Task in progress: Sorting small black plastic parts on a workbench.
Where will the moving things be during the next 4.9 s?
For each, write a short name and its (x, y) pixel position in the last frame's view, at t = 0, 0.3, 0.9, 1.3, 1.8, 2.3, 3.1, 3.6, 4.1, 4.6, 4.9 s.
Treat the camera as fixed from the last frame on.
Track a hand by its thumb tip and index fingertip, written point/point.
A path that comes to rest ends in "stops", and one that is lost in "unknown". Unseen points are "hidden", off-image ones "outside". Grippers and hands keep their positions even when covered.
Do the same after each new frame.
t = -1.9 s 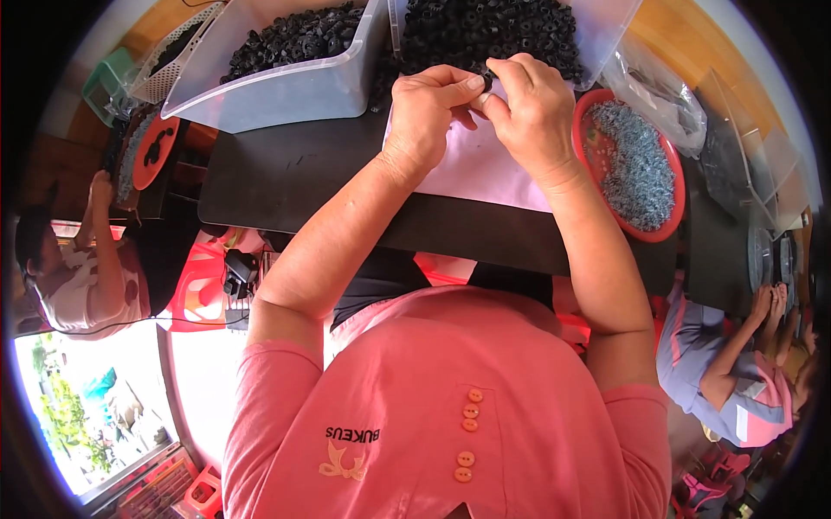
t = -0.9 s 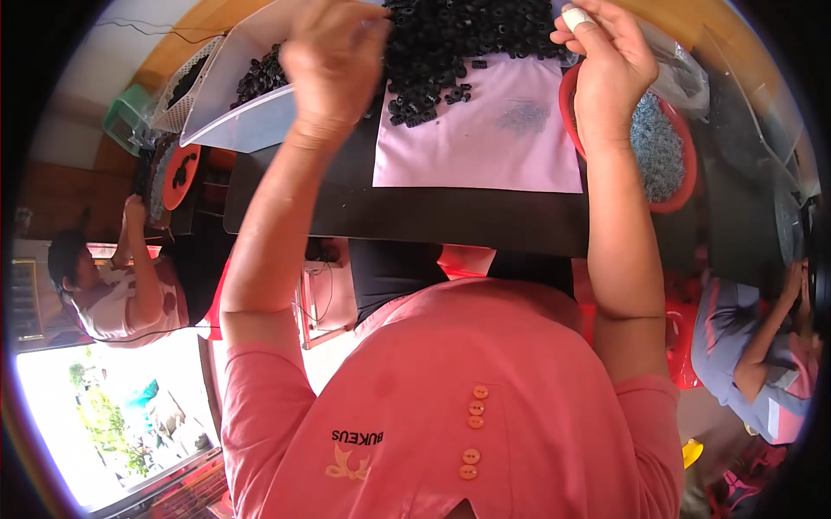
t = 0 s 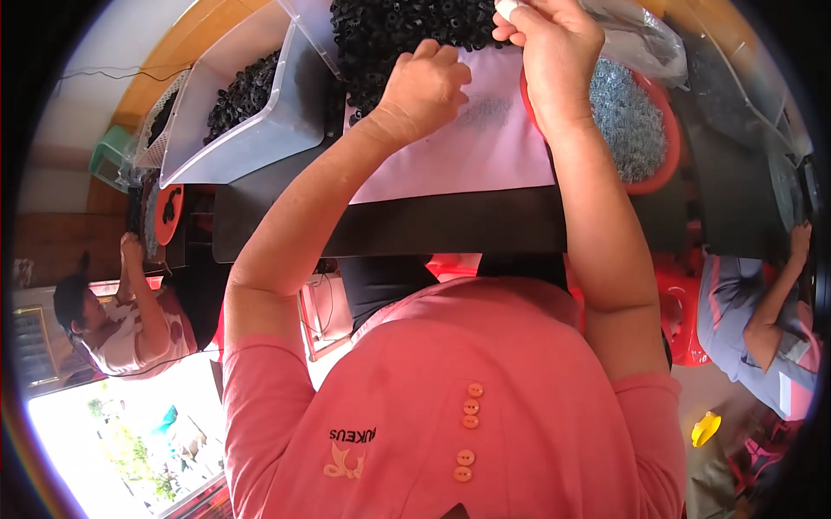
small black plastic part: hidden hidden (448, 83) (446, 82) (442, 77) (408, 76) (408, 76) (418, 81) (417, 87) stops
left hand: (458, 94)/(461, 85) (461, 95)/(459, 91) (453, 47)/(448, 41) (435, 87)/(438, 81) (437, 77)/(441, 76) (403, 77)/(408, 76) (402, 77)/(410, 74) (415, 82)/(421, 80) (418, 87)/(422, 85) (426, 92)/(426, 88) (423, 92)/(421, 91)
right hand: (505, 5)/outside (499, 7)/outside (467, 33)/(460, 31) (487, 33)/(477, 22) (456, 54)/(442, 41) (429, 74)/(410, 63) (444, 80)/(441, 73) (439, 68)/(426, 62) (437, 74)/(421, 69) (438, 77)/(416, 70) (421, 88)/(407, 88)

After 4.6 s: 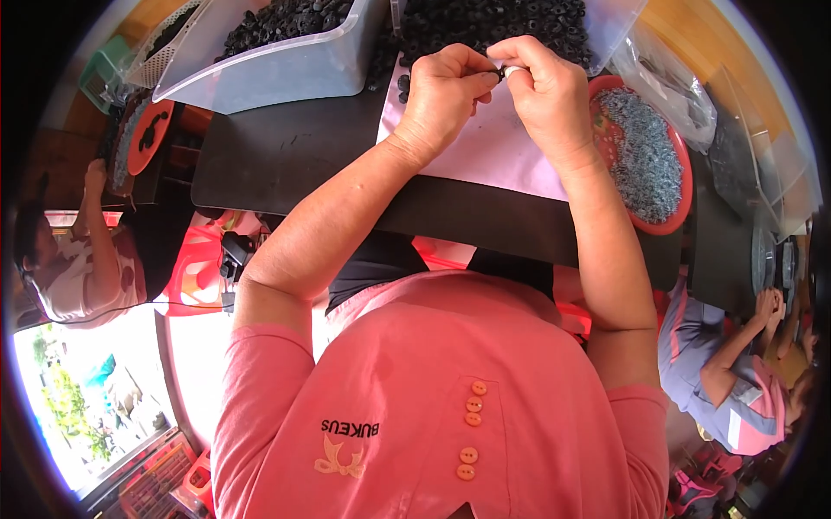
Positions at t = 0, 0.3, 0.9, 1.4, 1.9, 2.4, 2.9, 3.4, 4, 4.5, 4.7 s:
small black plastic part: (499, 74) (496, 71) (486, 64) (489, 71) hidden hidden hidden hidden hidden hidden hidden
left hand: (495, 78)/(495, 73) (488, 76)/(486, 74) (483, 59)/(485, 63) (484, 63)/(484, 72) outside (324, 332)/(326, 331) (324, 351)/(325, 348) (314, 358)/(316, 353) (407, 167)/(405, 159) (494, 112)/(493, 107) (495, 101)/(493, 96)
right hand: (515, 68)/(500, 54) (497, 72)/(489, 68) (498, 70)/(506, 35) (488, 77)/(496, 74) (557, 30)/(564, 12) (588, 28)/(587, 17) (587, 25)/(585, 17) (584, 23)/(581, 16) (557, 34)/(554, 23) (544, 45)/(545, 41) (542, 46)/(543, 42)

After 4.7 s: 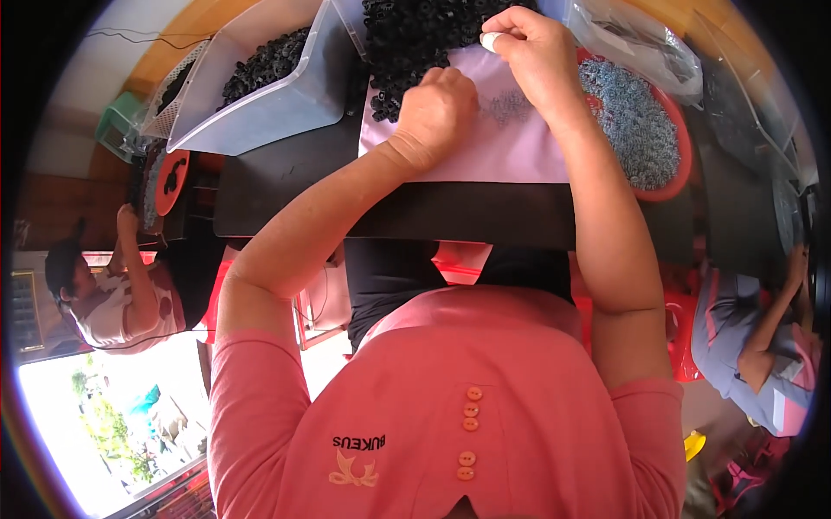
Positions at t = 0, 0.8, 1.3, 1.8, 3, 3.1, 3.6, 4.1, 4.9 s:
small black plastic part: hidden hidden hidden hidden (444, 92) (446, 93) (454, 77) stops
tiny metal spring: hidden (472, 72) (471, 70) (485, 47) (482, 54) (480, 56) (468, 56) (465, 60) (449, 66)
left hand: (467, 103)/(464, 99) (469, 77)/(467, 84) (469, 75)/(469, 82) (441, 75)/(434, 70) (445, 97)/(440, 83) (444, 102)/(441, 88) (450, 68)/(457, 76) (460, 84)/(460, 81) (454, 83)/(452, 77)
right hand: (489, 38)/(490, 34) (475, 62)/(468, 66) (479, 65)/(464, 59) (493, 39)/(486, 29) (491, 41)/(480, 34) (490, 45)/(479, 38) (480, 59)/(467, 49) (478, 57)/(462, 46) (470, 59)/(450, 46)

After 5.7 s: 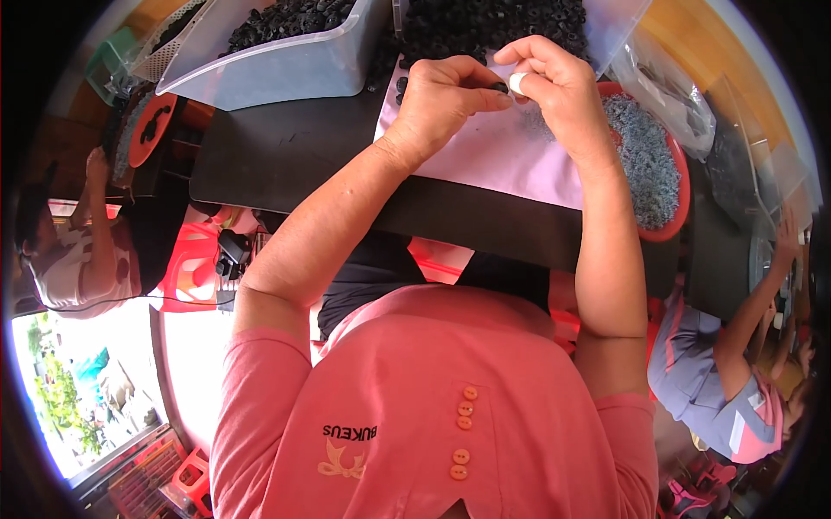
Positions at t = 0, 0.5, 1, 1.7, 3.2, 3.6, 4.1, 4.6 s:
small black plastic part: (499, 88) (466, 53) (473, 52) (463, 53) (480, 55) (484, 60) (486, 63) (489, 65)
left hand: (507, 101)/(499, 89) (474, 58)/(469, 59) (470, 52)/(468, 56) (466, 57)/(460, 58) (474, 54)/(475, 53) (482, 65)/(482, 60) (483, 69)/(482, 64) (485, 71)/(485, 68)
right hand: (518, 78)/(502, 62) (524, 60)/(519, 56) (506, 78)/(494, 76) (497, 83)/(489, 79) (510, 51)/(497, 44) (503, 53)/(491, 47) (501, 58)/(489, 45) (509, 60)/(493, 47)

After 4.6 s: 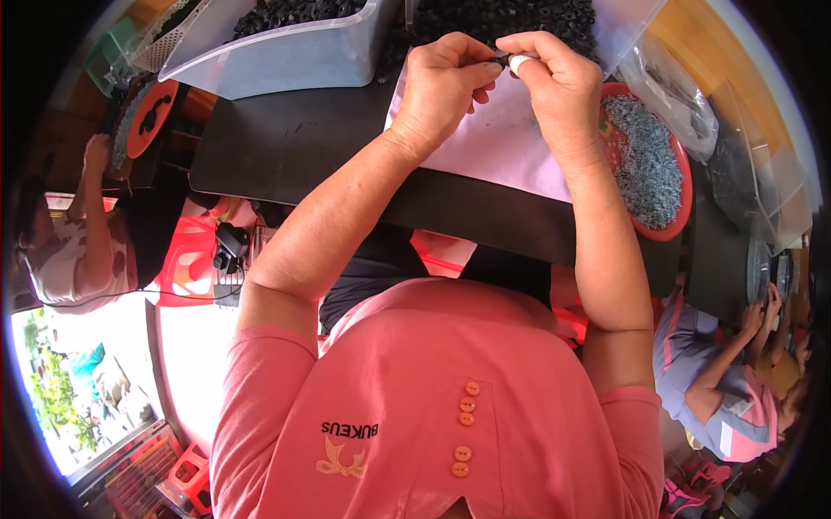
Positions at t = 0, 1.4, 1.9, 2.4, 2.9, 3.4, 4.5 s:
right hand: (520, 57)/(505, 43) (515, 71)/(494, 59) (524, 69)/(510, 51) (508, 73)/(493, 70) (522, 61)/(514, 51) (513, 71)/(498, 65) (527, 56)/(516, 33)

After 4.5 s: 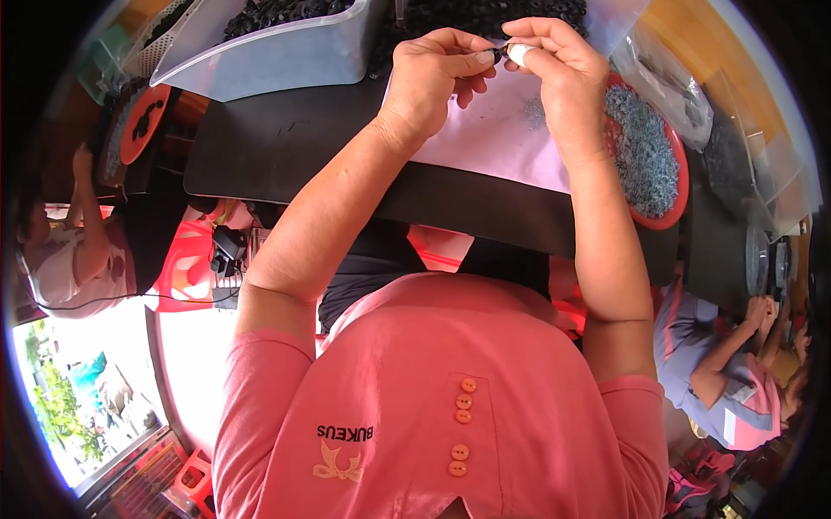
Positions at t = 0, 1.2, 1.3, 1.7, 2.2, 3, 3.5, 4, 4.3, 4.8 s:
left hand: (486, 54)/(489, 52) (487, 56)/(489, 54) (486, 56)/(488, 54) (493, 61)/(492, 57) (493, 66)/(489, 60) (479, 46)/(480, 50) (482, 50)/(478, 56) outside (476, 77)/(477, 64) (496, 50)/(489, 57)
right hand: (520, 48)/(509, 26) (517, 51)/(507, 30) (514, 51)/(503, 31) (518, 53)/(508, 30) (512, 57)/(486, 44) (490, 62)/(496, 35) (480, 66)/(487, 45) (527, 32)/(531, 5) (563, 28)/(560, 15) (522, 43)/(513, 35)

